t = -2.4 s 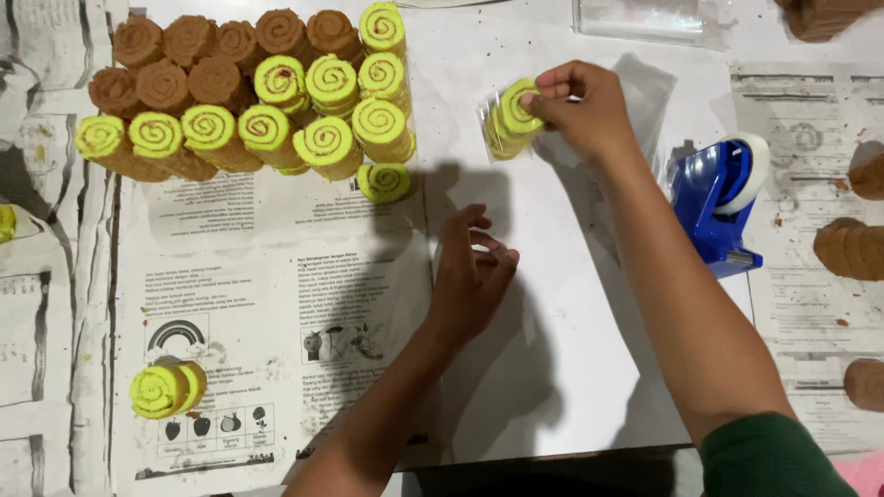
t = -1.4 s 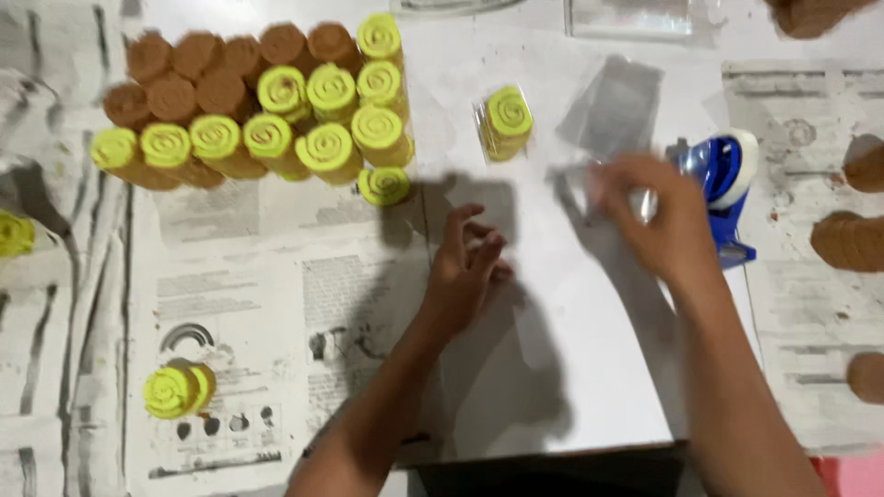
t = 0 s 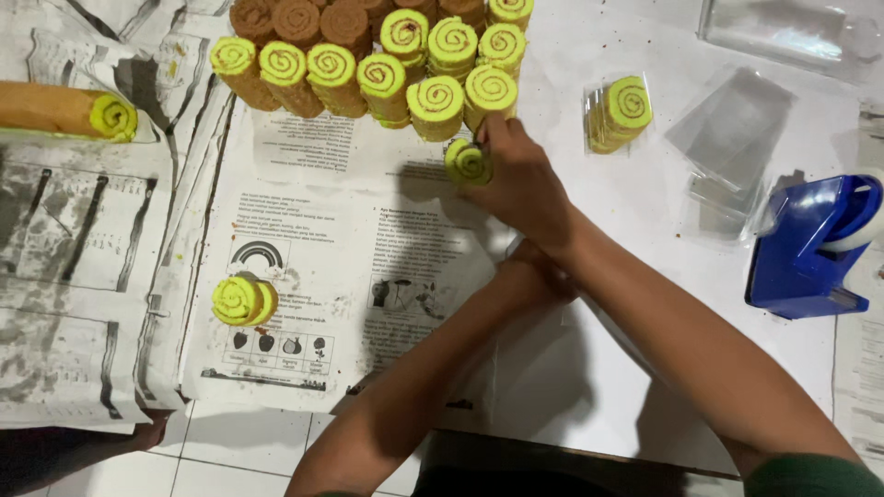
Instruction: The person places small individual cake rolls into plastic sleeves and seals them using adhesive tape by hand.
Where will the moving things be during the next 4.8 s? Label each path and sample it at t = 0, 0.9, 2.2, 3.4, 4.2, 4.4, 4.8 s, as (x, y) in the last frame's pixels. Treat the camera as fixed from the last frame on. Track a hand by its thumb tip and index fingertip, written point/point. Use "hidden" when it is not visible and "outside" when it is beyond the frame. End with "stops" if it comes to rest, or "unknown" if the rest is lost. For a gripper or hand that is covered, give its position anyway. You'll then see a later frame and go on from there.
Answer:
yellow-green spiral cake slice: (468, 162) (638, 298) stops
clear plastic sleeve: (532, 276) (610, 297) (629, 289) stops
left hand: (565, 268)/(572, 253) (587, 280)/(599, 251) (603, 274)/(612, 253) (613, 288)/(623, 271) (616, 287)/(628, 271) (622, 289)/(634, 273) (622, 295)/(632, 281)
right hand: (458, 183)/(483, 141) (613, 306)/(652, 274) (645, 312)/(648, 289) (658, 295)/(655, 277) (645, 299)/(646, 280) (643, 297)/(644, 280) outside/(878, 288)

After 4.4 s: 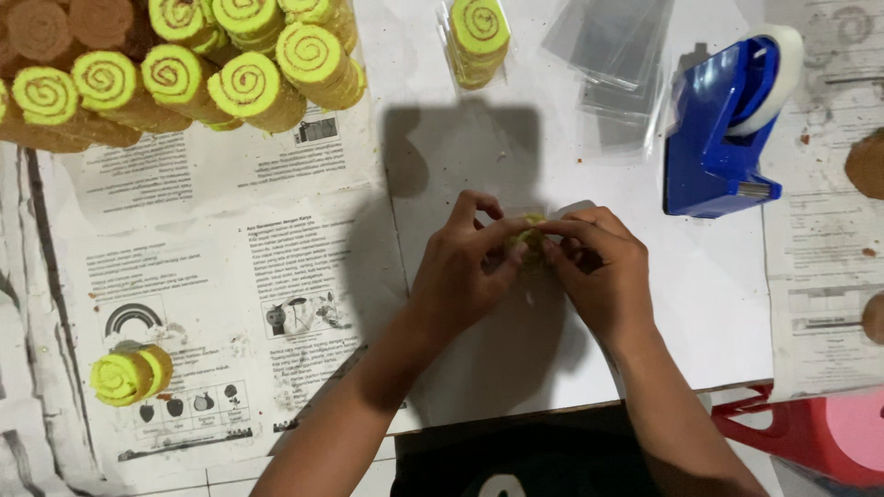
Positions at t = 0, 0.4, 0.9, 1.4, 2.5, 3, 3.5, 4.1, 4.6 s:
yellow-green spiral cake slice: (530, 240) (533, 245) (534, 245) (533, 242) (526, 243) (524, 244) (528, 123) (483, 10) (483, 10)
clear plastic sleeve: (530, 244) (534, 247) (535, 247) (535, 245) (526, 238) (524, 239) (528, 123) (483, 10) (483, 10)
piece of clear adhesive tape: hidden (776, 170) (744, 201) (563, 263) (540, 254) hidden hidden hidden hidden
left hand: (516, 246)/(523, 226) (521, 251)/(528, 233) (522, 250)/(529, 233) (518, 244)/(522, 230) (524, 258)/(524, 234) (522, 255)/(520, 226) (487, 214)/(464, 178) (489, 214)/(471, 182) (487, 214)/(470, 189)
right hand: (546, 245)/(540, 227) (793, 166)/(779, 172) (759, 211)/(750, 208) (584, 271)/(577, 255) (546, 258)/(548, 240) (562, 235)/(557, 233) (536, 128)/(562, 97) (531, 3)/outside (598, 31)/(596, 20)

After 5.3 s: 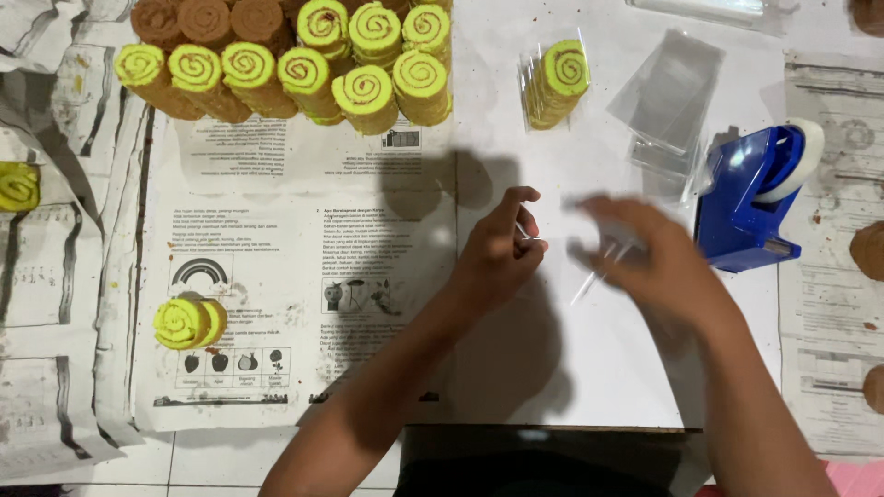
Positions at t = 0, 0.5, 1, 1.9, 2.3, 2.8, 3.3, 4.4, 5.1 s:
stack of wrapped cake roll slices: (552, 95) (512, 84) stops
yellow-green spiral cake slice: (565, 66) (520, 58) (512, 47) stops
yellow-green spiral cake slice: (420, 75) (420, 75) (417, 74) (580, 268) (572, 276) (574, 272) (571, 269) (565, 273) (565, 274)
clear plastic sleeve: (565, 66) (520, 57) (516, 54) (507, 48) stops
clear plastic sleeve: (566, 262) (566, 258) (552, 249) (563, 263) (560, 270) (589, 270) (575, 266) (569, 272) (568, 272)
left hand: (537, 245)/(537, 204) (535, 248)/(541, 225) (527, 249)/(535, 227) (539, 247)/(541, 225) (538, 245)/(541, 226) (583, 301)/(565, 225) (539, 276)/(552, 221) (557, 265)/(558, 254) (557, 266)/(558, 260)
right hand: (577, 235)/(574, 201) (512, 127)/(530, 65) (422, 87)/(443, 52) (576, 300)/(606, 252) (561, 312)/(584, 254) (603, 295)/(634, 257) (587, 291)/(585, 263) (583, 283)/(587, 267) (579, 281)/(584, 271)

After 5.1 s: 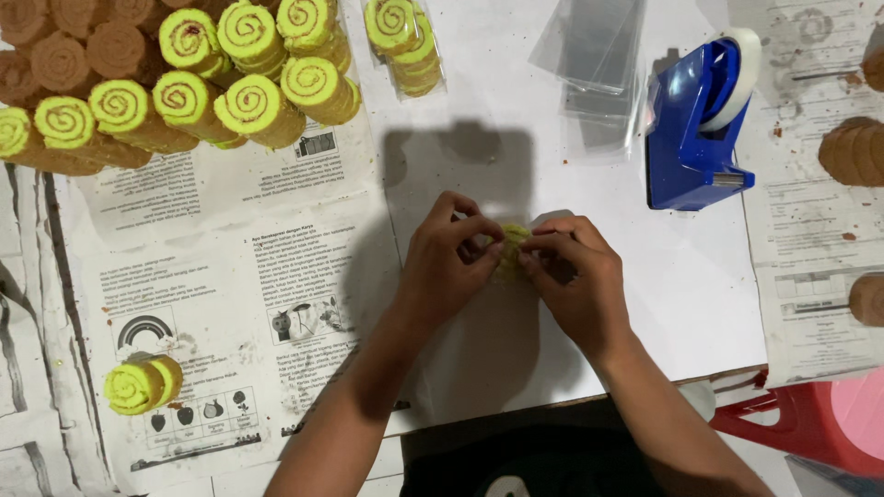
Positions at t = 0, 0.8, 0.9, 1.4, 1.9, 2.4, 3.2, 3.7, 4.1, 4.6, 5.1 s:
yellow-green spiral cake slice: (511, 250) (514, 251) (515, 254) (513, 249) (511, 251) (510, 248) (510, 245) (511, 244) (508, 246) (501, 175) (387, 20)
clear plastic sleeve: (511, 250) (516, 251) (516, 254) (514, 249) (511, 251) (511, 245) (510, 245) (511, 244) (508, 246) (501, 175) (387, 20)
piece of clear adhesive tape: hidden (721, 178) (716, 191) (621, 238) (512, 257) (510, 251) hidden hidden hidden hidden hidden
left hand: (498, 245)/(497, 239) (497, 249)/(500, 244) (498, 247)/(500, 241) (498, 246)/(497, 241) (497, 246)/(496, 237) (502, 244)/(498, 238) (504, 253)/(499, 238) (504, 253)/(500, 239) (504, 253)/(499, 238) (483, 213)/(458, 190) (472, 211)/(458, 190)
right hand: (524, 256)/(527, 245) (739, 181)/(731, 182) (733, 194)/(722, 195) (637, 239)/(631, 232) (523, 270)/(514, 257) (516, 271)/(509, 258) (517, 262)/(516, 255) (518, 257)/(541, 241) (516, 246)/(539, 229) (505, 180)/(528, 153) (438, 37)/outside

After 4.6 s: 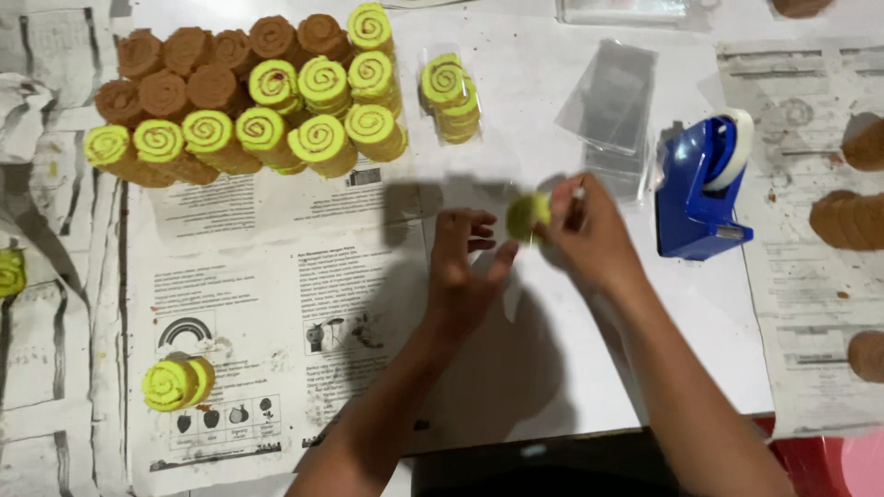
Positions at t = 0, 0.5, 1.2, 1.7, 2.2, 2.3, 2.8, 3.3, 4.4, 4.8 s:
yellow-green spiral cake slice: (529, 215) (442, 81) (454, 90) (512, 119) (512, 119) (512, 119) (512, 119) (500, 109) stops
clear plastic sleeve: (529, 215) (442, 81) (454, 90) (511, 117) (511, 117) (511, 117) (511, 117) (500, 109) stops
clear plastic sleeve: hidden hidden hidden hidden (566, 99) (548, 168) (503, 248) (506, 258) (508, 270) (519, 272)
left hand: (514, 246)/(493, 224) (505, 243)/(493, 224) (505, 241)/(498, 227) (509, 241)/(502, 240) (508, 235)/(495, 233) (489, 222)/(480, 217) (499, 251)/(480, 223) (487, 252)/(491, 217) (504, 253)/(499, 242) (504, 276)/(509, 267)
right hand: (533, 220)/(554, 198) (484, 98)/(478, 52) (452, 143)/(447, 66) (553, 84)/(566, 56) (592, 128)/(596, 108) (572, 181)/(570, 158) (538, 202)/(529, 144) (496, 140)/(505, 93) (627, 87)/(662, 61) (528, 113)/(533, 92)

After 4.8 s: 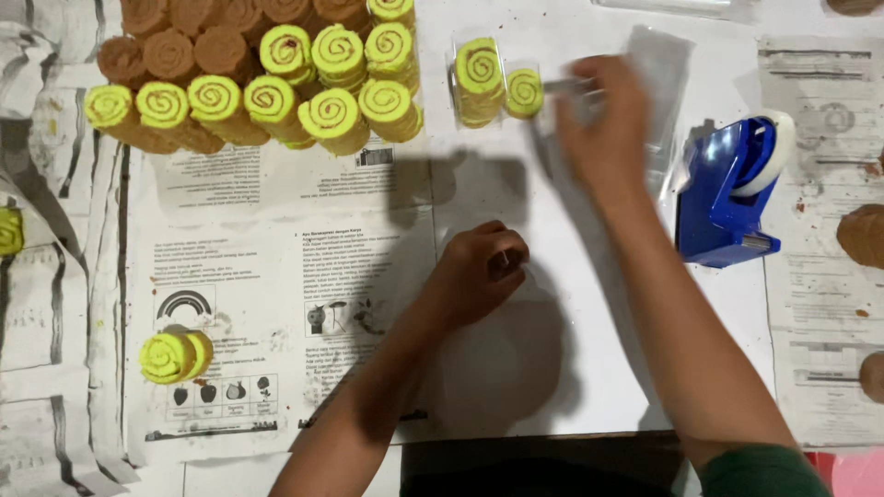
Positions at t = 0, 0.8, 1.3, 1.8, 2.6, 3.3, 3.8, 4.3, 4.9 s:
yellow-green spiral cake slice: (384, 101) (462, 129) (549, 278) (550, 278) (547, 278) stops
clear plastic sleeve: (532, 269) (518, 266) (546, 283) stops
left hand: (516, 271)/(522, 263) (501, 249)/(501, 254) (518, 254)/(504, 266) (520, 259)/(511, 270) (511, 267)/(505, 261) (516, 261)/(516, 257) (527, 269)/(519, 260) (529, 269)/(525, 262) (530, 268)/(536, 261)
right hand: (555, 102)/(563, 79) (454, 169)/(470, 111) (538, 315)/(577, 258) (537, 315)/(568, 267) (568, 306)/(589, 268) (559, 293)/(556, 270) (564, 281)/(558, 261) (598, 273)/(592, 261) (779, 232)/(769, 231)

